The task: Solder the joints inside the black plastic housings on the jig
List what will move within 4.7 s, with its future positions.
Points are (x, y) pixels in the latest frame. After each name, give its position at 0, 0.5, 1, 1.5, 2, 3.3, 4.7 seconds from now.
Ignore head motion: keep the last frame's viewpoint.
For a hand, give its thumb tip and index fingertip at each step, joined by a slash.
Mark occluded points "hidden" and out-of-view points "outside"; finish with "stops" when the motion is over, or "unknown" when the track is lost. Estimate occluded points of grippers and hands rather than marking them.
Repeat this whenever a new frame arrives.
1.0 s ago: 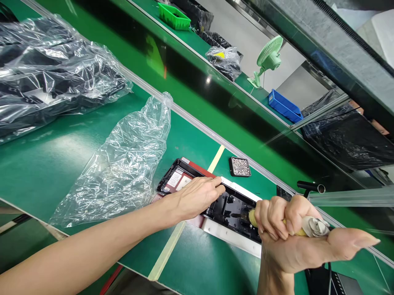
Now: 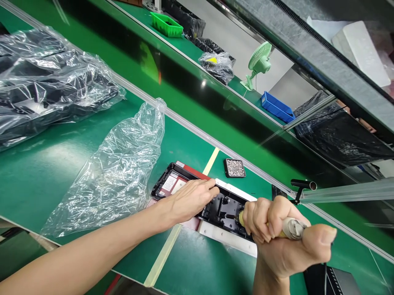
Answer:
yellow-handled soldering iron: (262, 221) (283, 215) (271, 202) (265, 197) (274, 193) (281, 194) (263, 192)
right hand: (338, 225)/(276, 235) outside/(305, 224) (361, 197)/(291, 209) (329, 184)/(281, 201) (322, 179)/(278, 193) (303, 175)/(278, 190) (309, 176)/(275, 186)

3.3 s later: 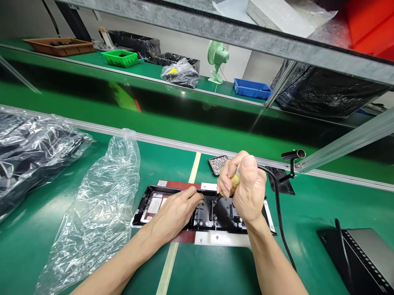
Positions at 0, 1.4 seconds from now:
yellow-handled soldering iron: (234, 183) (223, 185)

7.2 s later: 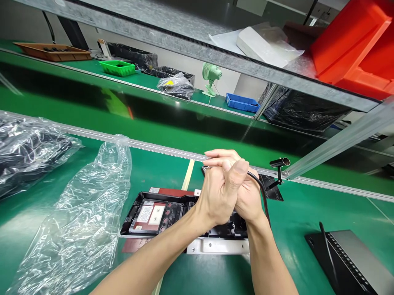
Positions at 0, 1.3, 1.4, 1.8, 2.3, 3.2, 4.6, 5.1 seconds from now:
left hand: (245, 160)/(252, 183) (232, 159)/(240, 179) (231, 158)/(238, 179) (231, 158)/(236, 182) (229, 160)/(224, 181) (232, 161)/(225, 184) (230, 162)/(227, 181) (231, 162)/(226, 184)

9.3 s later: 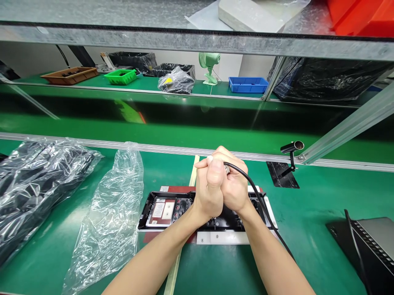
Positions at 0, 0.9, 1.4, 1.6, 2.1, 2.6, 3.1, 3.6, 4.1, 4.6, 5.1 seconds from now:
yellow-handled soldering iron: (225, 172) (225, 173) (225, 174) (225, 174) (225, 173) (224, 173) (224, 173) (224, 174) (224, 173) (225, 174) (216, 178)

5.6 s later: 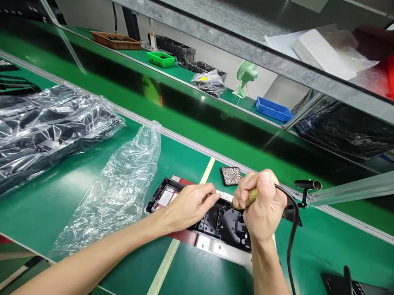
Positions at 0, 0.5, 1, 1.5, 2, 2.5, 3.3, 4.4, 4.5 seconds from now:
yellow-handled soldering iron: (249, 197) (241, 199) stops
left hand: (219, 193)/(211, 203) (215, 215)/(204, 211) stops
right hand: (261, 174)/(249, 194) (265, 173)/(254, 194) (270, 175)/(255, 195) (267, 174)/(255, 196) (265, 175)/(255, 196) stops

